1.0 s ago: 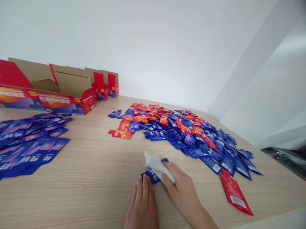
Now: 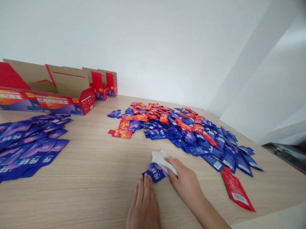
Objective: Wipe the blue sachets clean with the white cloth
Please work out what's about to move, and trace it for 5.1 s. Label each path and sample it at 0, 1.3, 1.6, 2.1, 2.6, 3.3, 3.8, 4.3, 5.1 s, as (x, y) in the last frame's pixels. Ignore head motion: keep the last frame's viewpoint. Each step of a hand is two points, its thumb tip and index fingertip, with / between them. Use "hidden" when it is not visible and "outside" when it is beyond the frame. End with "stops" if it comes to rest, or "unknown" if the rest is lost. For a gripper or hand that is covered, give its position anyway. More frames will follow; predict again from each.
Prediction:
white cloth: (162, 160) (151, 166) (176, 155) (167, 157) (147, 168) (149, 166) (156, 166) (175, 153) (151, 170)
blue sachet: (157, 170) (160, 168) (159, 169) (159, 170) (162, 164) (162, 164) (157, 170) (160, 168) (162, 163)
right hand: (170, 168)/(163, 162) (161, 175)/(153, 168) (182, 160)/(177, 157) (175, 164)/(168, 158) (156, 177)/(148, 171) (159, 176)/(151, 169) (164, 173)/(157, 166) (181, 157)/(177, 155) (162, 177)/(154, 170)

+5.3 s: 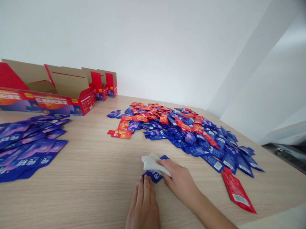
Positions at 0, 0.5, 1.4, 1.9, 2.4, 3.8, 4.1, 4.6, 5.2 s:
white cloth: (153, 164) (144, 172) (166, 154) (153, 164) (145, 178) (159, 158) (165, 156) (174, 151) (172, 151)
blue sachet: (156, 172) (161, 164) (158, 169) (155, 173) (160, 166) (155, 171) (157, 170) stops
right hand: (163, 173)/(156, 165) (157, 179)/(149, 171) (174, 161)/(168, 155) (164, 172)/(156, 165) (160, 184)/(150, 175) (169, 166)/(162, 159) (171, 161)/(166, 157) (179, 155)/(176, 153) (177, 156)/(174, 153)

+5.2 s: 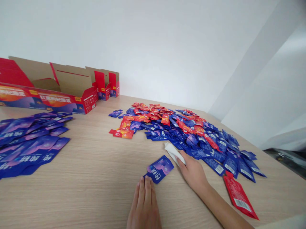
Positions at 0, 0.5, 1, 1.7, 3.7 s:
white cloth: (174, 153) (172, 153) (161, 157) (186, 161) (164, 180)
blue sachet: (159, 169) (159, 169) (157, 171) (161, 164) (157, 187)
left hand: (154, 201)/(151, 182) (153, 200)/(152, 182) (154, 200)/(151, 182) (154, 173)/(156, 167) (158, 213)/(155, 195)
right hand: (179, 157)/(175, 155) (178, 158)/(173, 155) (170, 166)/(164, 158) (190, 162)/(186, 158) (178, 194)/(158, 176)

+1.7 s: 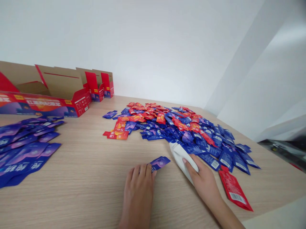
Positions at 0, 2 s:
white cloth: (182, 159) (160, 180)
blue sachet: (157, 164) (154, 187)
left hand: (150, 174)/(152, 168) (155, 214)/(152, 196)
right hand: (185, 160)/(181, 156) (174, 193)/(154, 177)

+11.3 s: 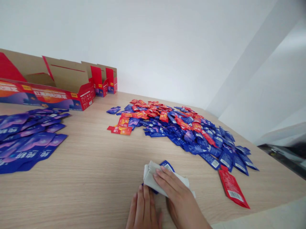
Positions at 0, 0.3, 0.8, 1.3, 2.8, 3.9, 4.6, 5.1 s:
white cloth: (161, 179) (180, 169) (182, 171) (157, 182) (163, 179) (173, 184) (170, 184) (168, 178)
blue sachet: hidden (160, 178) (161, 179) (166, 177) (154, 184) (156, 181) stops
right hand: (173, 192)/(153, 176) (189, 178)/(175, 163) (193, 185)/(180, 167) (163, 194)/(151, 173) (174, 200)/(163, 174) (181, 201)/(166, 175) (178, 200)/(162, 175) (182, 201)/(168, 173)

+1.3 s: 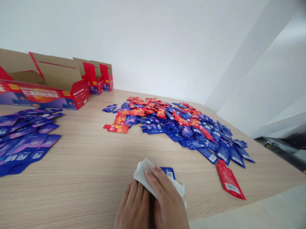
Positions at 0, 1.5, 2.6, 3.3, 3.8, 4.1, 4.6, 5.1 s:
white cloth: (154, 179) (161, 176) (171, 180) (168, 181) (166, 175) (172, 180) (155, 180) (185, 176)
blue sachet: (164, 174) (152, 181) (154, 178) (151, 179) (152, 178) (153, 177) (163, 171) (160, 176)
right hand: (161, 191)/(148, 171) (172, 196)/(160, 170) (179, 196)/(163, 172) (176, 196)/(160, 172) (179, 196)/(165, 170) (181, 196)/(164, 174) (168, 195)/(151, 175) (201, 193)/(183, 171)

